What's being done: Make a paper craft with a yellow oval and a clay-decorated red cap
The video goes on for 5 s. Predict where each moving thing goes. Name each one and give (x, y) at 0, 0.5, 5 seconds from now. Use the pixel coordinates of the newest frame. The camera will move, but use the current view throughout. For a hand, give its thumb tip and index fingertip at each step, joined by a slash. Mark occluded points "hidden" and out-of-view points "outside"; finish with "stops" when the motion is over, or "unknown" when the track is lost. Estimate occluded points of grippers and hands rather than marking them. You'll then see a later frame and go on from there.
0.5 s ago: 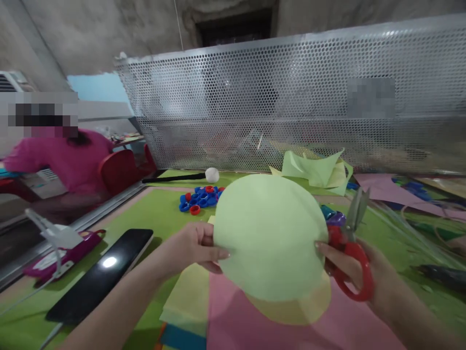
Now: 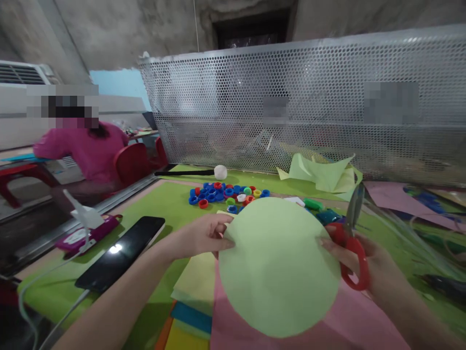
light green paper circle: (280, 262) (276, 246) (260, 263)
left hand: (238, 244)/(246, 231) (245, 229)/(245, 234) (297, 318)/(315, 291)
right hand: (316, 246)/(321, 235) (317, 236)/(326, 235) unknown

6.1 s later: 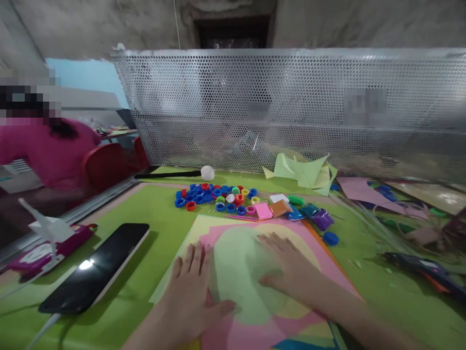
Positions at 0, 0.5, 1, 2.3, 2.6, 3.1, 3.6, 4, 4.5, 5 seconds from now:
light green paper circle: (248, 270) (302, 213) (295, 219) (294, 276) (292, 277) (297, 275) stops
stack of colored paper with pink top sheet: (251, 292) (251, 292) (236, 282) (240, 296) (236, 283) (235, 268) (244, 262) (261, 253) (251, 263) (269, 248)
left hand: (232, 302)/(209, 250) (229, 266)/(212, 222) (219, 254)/(218, 218) (241, 253)/(245, 232) (179, 253)/(170, 222) (184, 321)/(191, 288) (185, 271)/(196, 266) outside/(196, 272) outside/(211, 310) outside/(210, 336)
right hand: (261, 285)/(258, 242) (310, 218)/(312, 202) (304, 224)/(308, 210) (268, 329)/(253, 263) outside/(237, 285) (263, 311)/(249, 312) (273, 309)/(267, 305) (272, 265)/(297, 279) (268, 316)/(259, 305) (278, 269)/(297, 288)

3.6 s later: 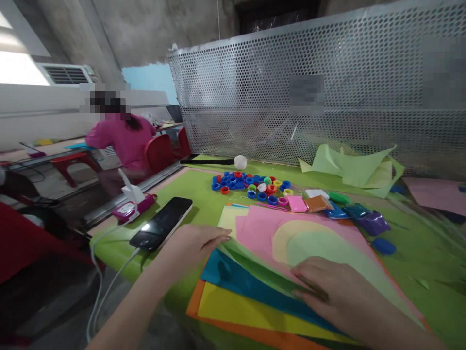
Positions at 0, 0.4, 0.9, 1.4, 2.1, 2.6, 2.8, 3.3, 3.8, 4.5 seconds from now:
light green paper circle: (339, 262) (339, 262) (339, 262) (339, 262) (339, 262) hidden hidden hidden (371, 292) (358, 281)
stack of colored paper with pink top sheet: (273, 243) (290, 239) (279, 247) (301, 236) (288, 238) (301, 217) (302, 213) (302, 224) (283, 274) (277, 254)
large orange paper sheet: (255, 332) (255, 332) (255, 332) (255, 332) (255, 332) (255, 332) (255, 332) (255, 332) (245, 327) (231, 319)
dark green paper sheet: (310, 299) (310, 299) (310, 299) (310, 299) (310, 299) (310, 299) (310, 299) (310, 299) (296, 302) (275, 306)
left hand: (222, 237)/(230, 236) (222, 308)/(229, 242) (231, 344)/(242, 274) (232, 326)/(240, 294) (250, 281)/(260, 268) (249, 333)/(263, 320) (241, 296)/(252, 287) (266, 341)/(268, 265) (217, 273)/(220, 249) (214, 280)/(207, 256)
right hand: (300, 290)/(293, 286) (303, 251)/(331, 270) (294, 295)/(285, 284) (309, 255)/(330, 277) (317, 278)/(303, 279) (333, 252)/(351, 274) (340, 246)/(373, 274) (326, 251)/(355, 273) (326, 331)/(304, 272) (306, 302)/(284, 288)

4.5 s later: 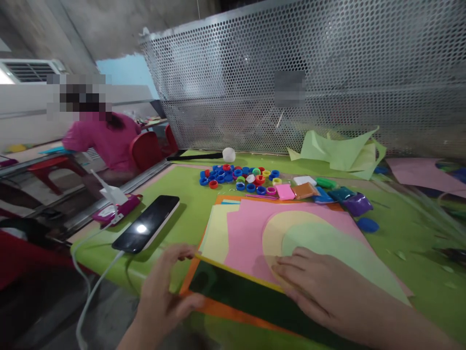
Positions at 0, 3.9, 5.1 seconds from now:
stack of colored paper with pink top sheet: (262, 243) (272, 261) (306, 329)
large orange paper sheet: (218, 311) hidden (354, 224)
dark green paper sheet: (251, 297) hidden (227, 283)
right hand: (290, 287)/(270, 275) outside/(273, 298) (430, 199)/(416, 191)

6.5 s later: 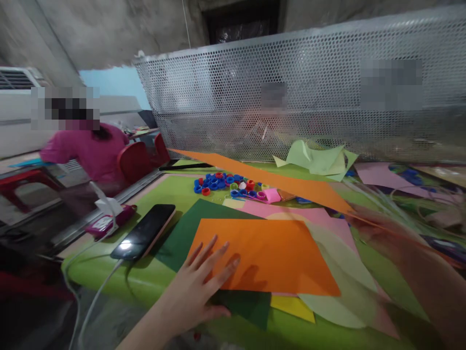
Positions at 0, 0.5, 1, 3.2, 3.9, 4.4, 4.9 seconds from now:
yellow paper oval: hidden hidden hidden (350, 136) (278, 229) stops
large orange paper sheet: (291, 185) (287, 207) (250, 248) (267, 249) (269, 261) (264, 264) (273, 269)
small orange paper sheet: (262, 256) (260, 255) hidden hidden hidden hidden (358, 235)
left hand: (228, 312)/(238, 266) (235, 296)/(243, 282) unknown
right hand: (349, 213)/(343, 204) (331, 216)/(324, 209) (325, 220)/(309, 211) (331, 210)/(309, 199) (313, 235)/(314, 215) (318, 200)/(312, 199) (338, 216)/(333, 209)

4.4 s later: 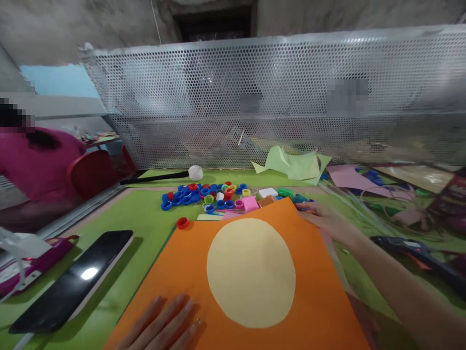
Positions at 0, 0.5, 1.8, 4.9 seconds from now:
yellow paper oval: (251, 270) (251, 270) (256, 277) (205, 219)
large orange paper sheet: (244, 297) (254, 305) (246, 288) (246, 288)
right hand: (298, 212)/(293, 210) (319, 229)/(314, 219) (423, 260)/(430, 273) unknown

